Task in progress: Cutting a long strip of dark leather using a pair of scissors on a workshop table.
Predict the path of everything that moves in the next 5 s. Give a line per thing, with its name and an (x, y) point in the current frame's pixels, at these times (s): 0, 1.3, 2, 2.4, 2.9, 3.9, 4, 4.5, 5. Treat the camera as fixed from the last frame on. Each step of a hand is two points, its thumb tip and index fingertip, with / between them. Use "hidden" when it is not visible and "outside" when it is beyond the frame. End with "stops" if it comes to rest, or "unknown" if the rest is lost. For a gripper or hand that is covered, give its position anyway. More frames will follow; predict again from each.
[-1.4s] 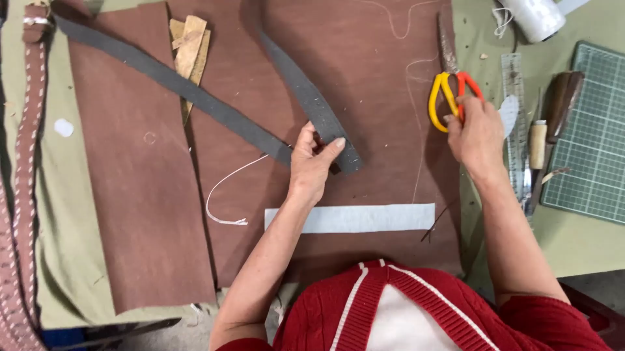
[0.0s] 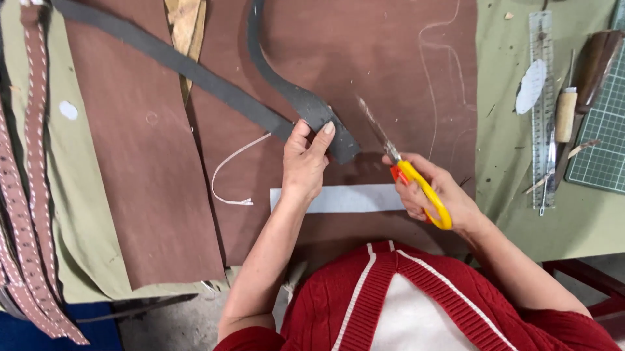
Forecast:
scissors with yellow and red handles: (398, 161) (392, 201) (393, 201) stops
long dark leather strip: (298, 98) (319, 119) (319, 117) (321, 117) (321, 119) (319, 126) stops
left hand: (333, 124)/(326, 108) (356, 162)/(340, 134) (358, 162)/(340, 133) (359, 163)/(341, 132) (357, 163)/(340, 134) (357, 159)/(344, 135) (357, 159)/(344, 133) (359, 161)/(344, 132) (361, 166)/(347, 132)
right hand: (407, 183)/(390, 161) (412, 231)/(380, 200) (398, 221)/(379, 203) (395, 219)/(379, 212) (393, 218)/(381, 207) stops

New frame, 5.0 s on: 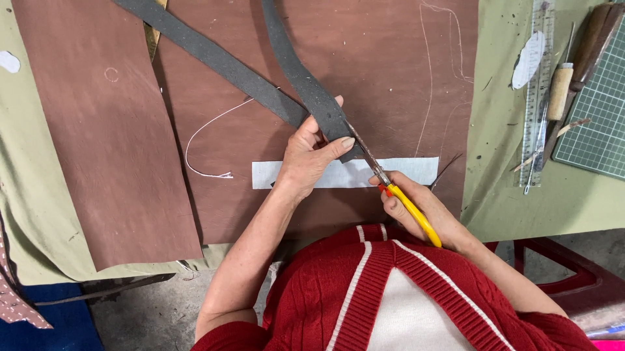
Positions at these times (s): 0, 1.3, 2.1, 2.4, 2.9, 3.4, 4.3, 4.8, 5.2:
scissors with yellow and red handles: (386, 180) (386, 180) (385, 172) (385, 143) outside outside outside outside outside
long dark leather strip: (311, 92) (311, 92) (314, 85) (320, 61) outside outside outside outside outside
left hand: (351, 139)/(337, 101) (347, 132)/(336, 99) (352, 129)/(340, 89) (346, 90)/(334, 51) outside outside outside outside outside
right hand: (384, 197)/(372, 186) (380, 195)/(371, 188) (377, 187)/(370, 183) (374, 160)/(370, 158) outside outside outside outside outside

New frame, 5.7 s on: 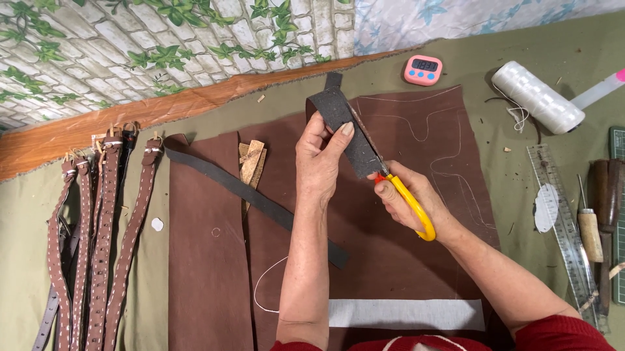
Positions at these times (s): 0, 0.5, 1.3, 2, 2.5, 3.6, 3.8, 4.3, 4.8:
long dark leather strip: (336, 110) (341, 111) (337, 133) (343, 134) (350, 138) (357, 140) (358, 141) (358, 141) (364, 145)
left hand: (348, 128)/(335, 107) (354, 130)/(341, 107) (326, 119)/(316, 102) (331, 121)/(315, 99) (338, 121)/(323, 97) (347, 124)/(330, 96) (349, 124)/(331, 97) (349, 124)/(331, 96) (356, 127)/(339, 99)

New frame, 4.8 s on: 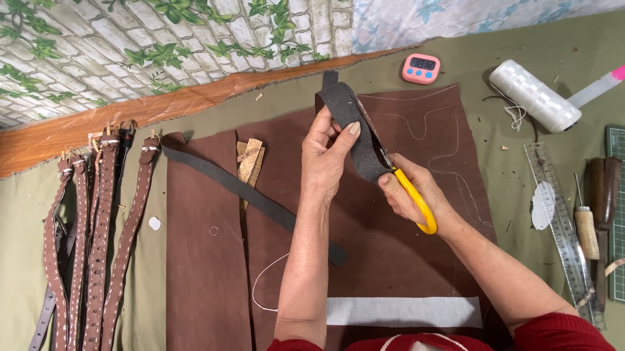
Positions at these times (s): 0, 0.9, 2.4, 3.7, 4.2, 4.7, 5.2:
scissors with yellow and red handles: (392, 165) (386, 174) (390, 168) (384, 175) stops
long dark leather strip: (362, 143) (347, 139) (354, 140) (344, 141) (350, 141) stops
left hand: (354, 126)/(338, 98) (331, 117)/(328, 115) (345, 121)/(330, 99) (329, 116)/(327, 111) (337, 119)/(335, 114) (338, 119)/(336, 114) (335, 118)/(330, 107)

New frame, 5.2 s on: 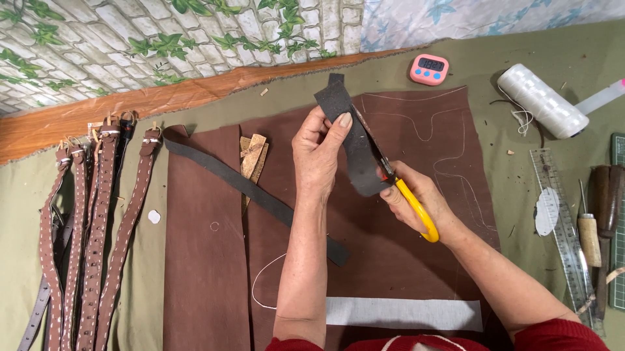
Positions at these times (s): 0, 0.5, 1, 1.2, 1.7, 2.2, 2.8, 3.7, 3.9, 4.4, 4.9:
long dark leather strip: (356, 141) (364, 144) (363, 144) (367, 145) (356, 142) (357, 143) (358, 143) (365, 143) stops
left hand: (343, 117)/(339, 105) (352, 119)/(346, 102) (354, 120)/(344, 99) (358, 121)/(347, 99) (350, 111)/(348, 99) (340, 112)/(334, 105) (344, 112)/(329, 93) (354, 114)/(336, 92) (350, 114)/(334, 93) (358, 117)/(342, 93) (360, 117)/(344, 93)

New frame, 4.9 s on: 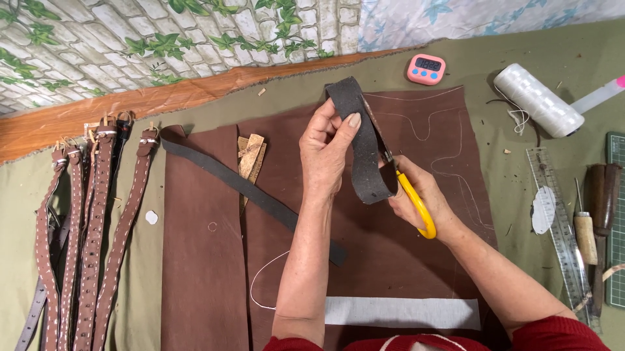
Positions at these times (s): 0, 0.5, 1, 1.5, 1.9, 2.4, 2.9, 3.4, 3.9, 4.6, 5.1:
left hand: (357, 117)/(341, 93) (364, 120)/(346, 94) (332, 106)/(334, 103) (341, 114)/(339, 112) (342, 115)/(341, 114) (348, 117)/(347, 117) (347, 116)/(344, 116) (355, 116)/(348, 105) (362, 118)/(352, 101) (348, 109)/(346, 96) (347, 112)/(340, 100)

